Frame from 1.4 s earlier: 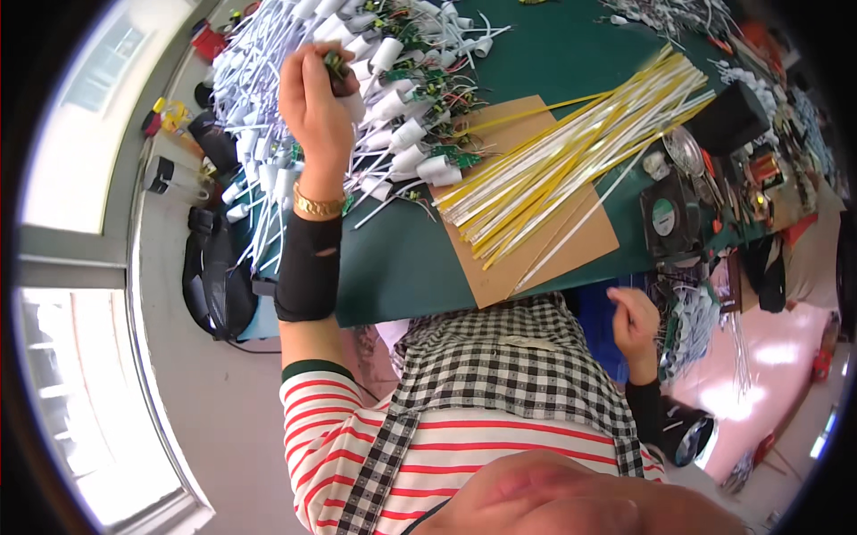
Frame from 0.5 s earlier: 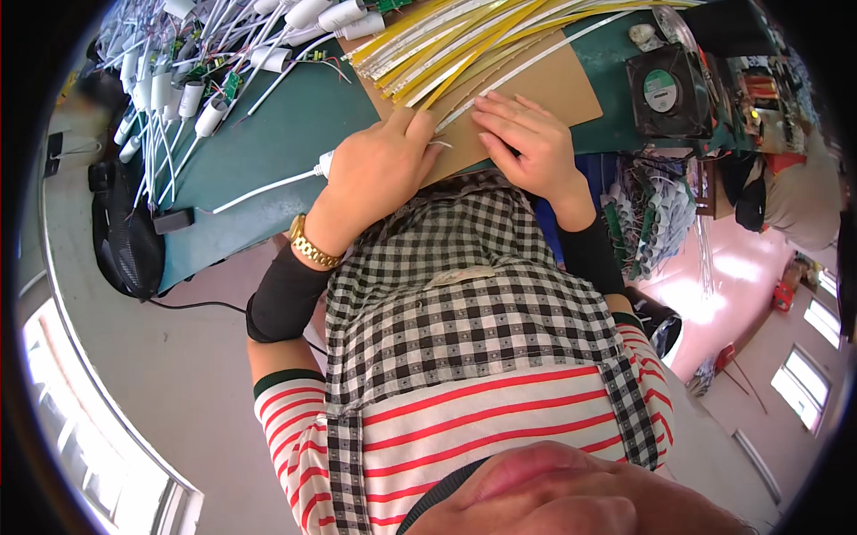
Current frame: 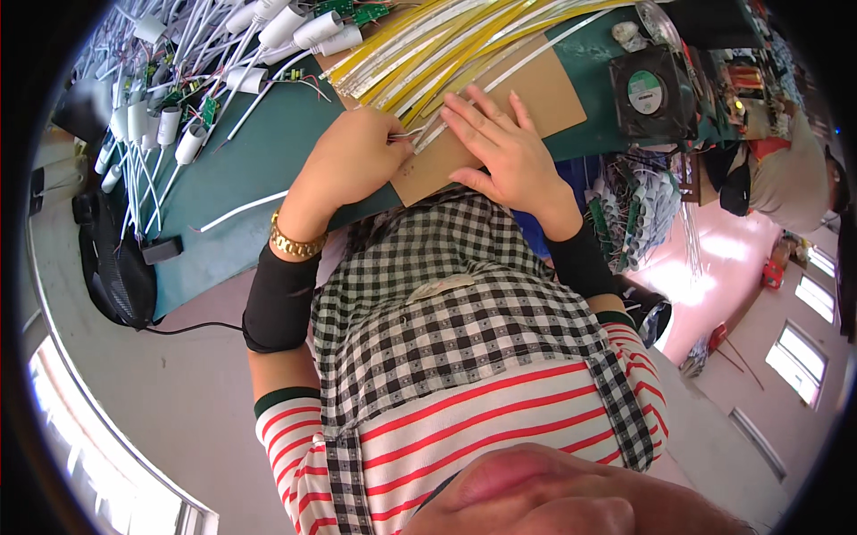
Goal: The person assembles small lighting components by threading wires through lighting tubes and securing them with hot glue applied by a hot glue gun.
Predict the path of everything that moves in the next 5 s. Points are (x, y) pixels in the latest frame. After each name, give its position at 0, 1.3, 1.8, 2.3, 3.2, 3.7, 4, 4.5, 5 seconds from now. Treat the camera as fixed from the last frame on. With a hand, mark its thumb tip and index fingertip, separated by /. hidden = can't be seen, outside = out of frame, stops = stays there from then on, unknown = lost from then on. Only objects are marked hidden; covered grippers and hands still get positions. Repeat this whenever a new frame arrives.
white lamp socket with cable and circuit board: (274, 198) (301, 206) (297, 205) (306, 201) (281, 199) stops
green soldering gun with orange trigger: hidden hidden hidden hidden (539, 221) (508, 208) (506, 208) (556, 194) (546, 190)
single white LED strip: (516, 68) (459, 74) stops
left hand: (411, 146)/(402, 149) (400, 179)/(398, 172) (388, 176)/(387, 165) (402, 185)/(406, 173) (376, 154)/(375, 148) (373, 157)/(374, 151) (374, 157)/(374, 151) (371, 156)/(372, 152) (367, 154)/(369, 145)
right hand: (456, 174)/(450, 114) (541, 177)/(534, 169) (707, 140)/(706, 149) (697, 134)/(697, 147) (504, 250)/(504, 243) (489, 247)/(487, 236) (486, 245)/(485, 238) (514, 232)/(517, 195) (509, 229)/(511, 192)

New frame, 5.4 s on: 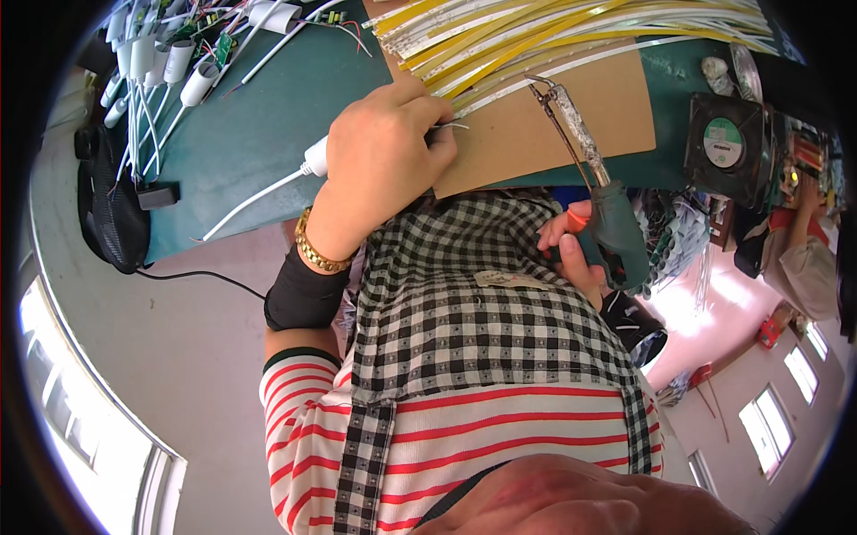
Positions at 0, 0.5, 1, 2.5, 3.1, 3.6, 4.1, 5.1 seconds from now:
green soldering gun with orange trigger: (611, 207) (617, 204) (616, 202) (603, 248) (598, 242) (594, 241) (595, 235) (610, 233)
left hand: (435, 125)/(440, 116) (434, 129)/(431, 123) (431, 127)/(425, 121) (438, 165)/(451, 160) (433, 149)/(440, 144) (434, 148)/(435, 142) (434, 149)/(438, 143) (434, 162)/(440, 155)
right hand: (564, 239)/(575, 202) (568, 238)/(578, 198) (571, 234)/(579, 195) (558, 255)/(561, 244) (559, 253)/(559, 245) (551, 262)/(557, 256) (563, 265)/(560, 252) (568, 261)/(567, 234)

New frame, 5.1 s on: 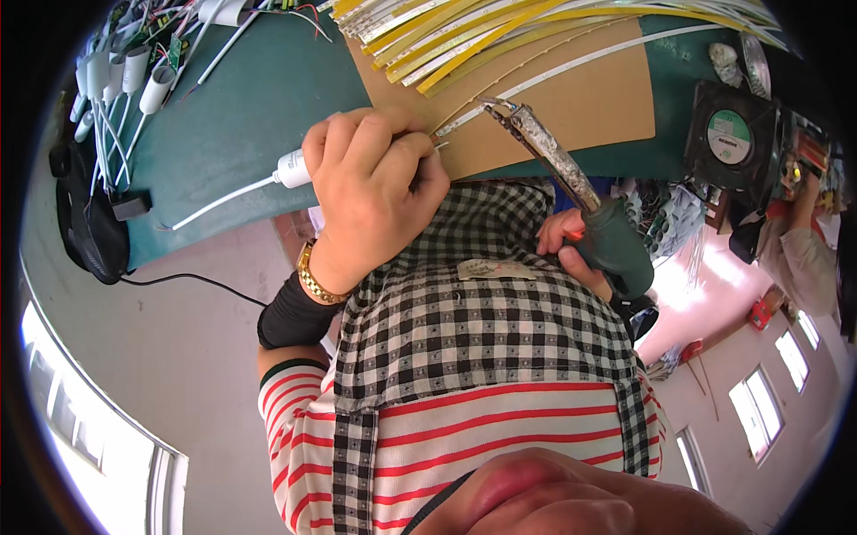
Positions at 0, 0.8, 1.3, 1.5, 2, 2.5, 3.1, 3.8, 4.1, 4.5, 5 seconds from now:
white lamp socket with cable and circuit board: (292, 169) (288, 159) (286, 158) (285, 156) (286, 157) (286, 157) (286, 156) (284, 153) (282, 155) (280, 153) (283, 160)
green soldering gun with orange trigger: (605, 225) (591, 227) (577, 221) (591, 224) (596, 225) (589, 220) (619, 226) stops
left hand: (416, 152)/(422, 145) (418, 135)/(414, 134) (412, 138)/(410, 137) (411, 140)/(415, 135) (412, 137)/(418, 132) (411, 136)/(418, 132) (409, 136)/(415, 131) (412, 132)/(414, 131) (405, 135)/(411, 131) (405, 132)/(407, 129) (420, 136)/(420, 130)
right hand: (560, 253)/(560, 225) (555, 257)/(553, 248) (541, 254)/(543, 241) (549, 256)/(549, 241) (551, 256)/(554, 238) (549, 253)/(552, 244) (575, 256)/(576, 216) (572, 249)/(569, 235) (569, 248)/(568, 228) (567, 245)/(568, 238) (564, 246)/(565, 227)

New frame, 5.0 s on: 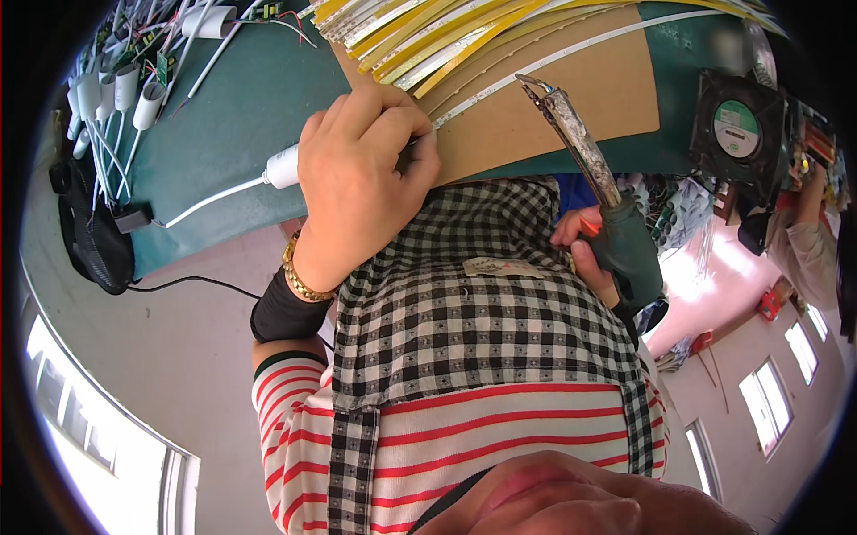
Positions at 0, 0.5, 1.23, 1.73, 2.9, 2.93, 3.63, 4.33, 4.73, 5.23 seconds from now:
white lamp socket with cable and circuit board: (283, 167) (279, 165) (278, 161) (283, 160) (305, 152) (308, 152) (311, 138) stops
green soldering gun with orange trigger: (621, 222) (598, 221) (618, 216) (668, 200) (793, 278) (792, 270) (773, 175) (733, 203) (700, 212) (689, 205)
brown cardboard sheet: (517, 120) (517, 120) (517, 120) (517, 120) (517, 120) (517, 120) (517, 120) (517, 120) (577, 55) (573, 46)
left hand: (421, 138)/(420, 132) (413, 137)/(412, 133) (410, 136)/(415, 132) (419, 131)/(422, 127) (437, 118)/(437, 116) (437, 115)/(437, 114) (428, 156)/(447, 140) (474, 136)/(496, 114) (508, 133)/(516, 111) (467, 123)/(496, 91)
right hand: (570, 244)/(572, 225) (560, 250)/(557, 232) (573, 249)/(566, 223) (622, 229)/(619, 180) (763, 221)/(782, 225) (766, 216)/(784, 223) (743, 145)/(748, 152) (694, 171)/(716, 167) (655, 180)/(681, 173) (650, 182)/(671, 174)

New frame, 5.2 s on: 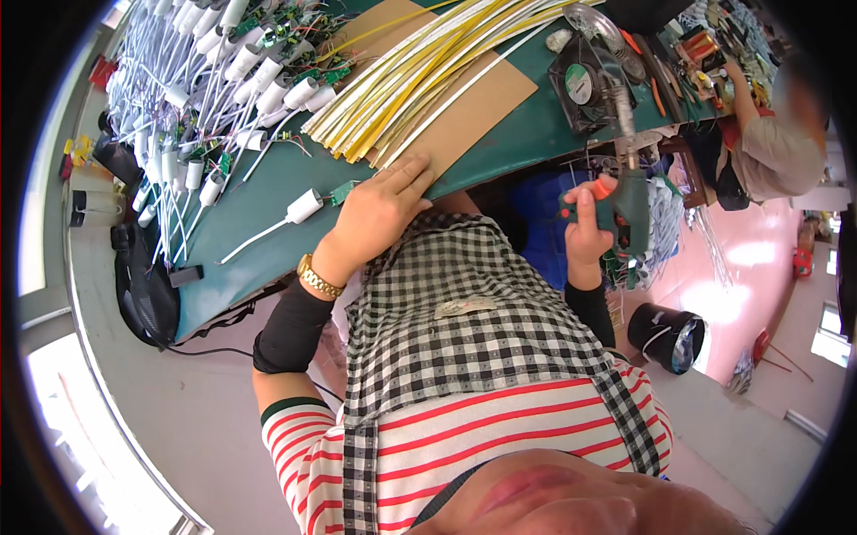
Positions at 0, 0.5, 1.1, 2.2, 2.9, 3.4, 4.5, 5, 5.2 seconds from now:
white lamp socket with cable and circuit board: (304, 206) (304, 206) (304, 206) (310, 206) (406, 228) stops
green soldering gun with orange trigger: (629, 191) (691, 130) (675, 112) (688, 127) (695, 178) (643, 208) (600, 201) (588, 194) (597, 194)
single white LED strip: (458, 94) (458, 94) (458, 94) (470, 78) (514, 118) stops
brown cardboard sheet: (466, 115) (482, 98) (482, 86) (460, 87) stops
bundle of yellow and white LED strips: (415, 74) (415, 74) (415, 74) (415, 74) (415, 74) (415, 74) (402, 63) (452, 26) (444, 38)
left hand: (421, 199)/(430, 169) (434, 197)/(448, 173) (475, 161)/(485, 139) (392, 153)/(388, 139) (396, 167)/(395, 149) (443, 134)/(457, 114) (409, 121)/(412, 105) (385, 101)/(393, 70) (415, 121)/(425, 93)
right hand: (585, 191)/(601, 175) (640, 116)/(667, 112) (633, 109)/(644, 110) (620, 124)/(647, 113) (647, 164)/(665, 156) (592, 201)/(612, 181) (549, 210)/(563, 183) (540, 214)/(551, 188) (546, 215)/(557, 188)

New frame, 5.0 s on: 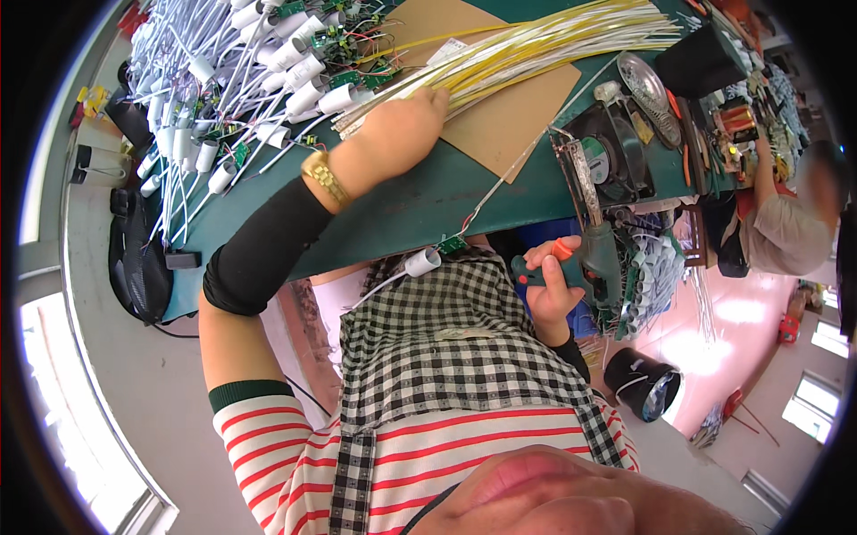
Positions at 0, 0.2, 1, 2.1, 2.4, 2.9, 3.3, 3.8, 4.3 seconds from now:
green soldering gun with orange trigger: (596, 249) (605, 251) (593, 226) (593, 228) (587, 232) (564, 250) (558, 273) stops
bundle of yellow and white LED strips: (509, 60) (502, 74) (441, 144) stops
white lamp socket with cable and circuit board: hidden hidden (313, 69) (312, 207) (316, 246) (322, 258) stops
left hand: (422, 116)/(437, 87) (451, 146)/(465, 120) (389, 71)/(393, 56) unknown
right hand: (549, 259)/(564, 237) (554, 261)/(569, 238) (545, 246)/(557, 224) (542, 250)/(554, 223) (535, 255)/(547, 228) (518, 278)/(525, 252) (514, 292)/(517, 271) (514, 293)/(518, 267) (511, 292)/(516, 264)

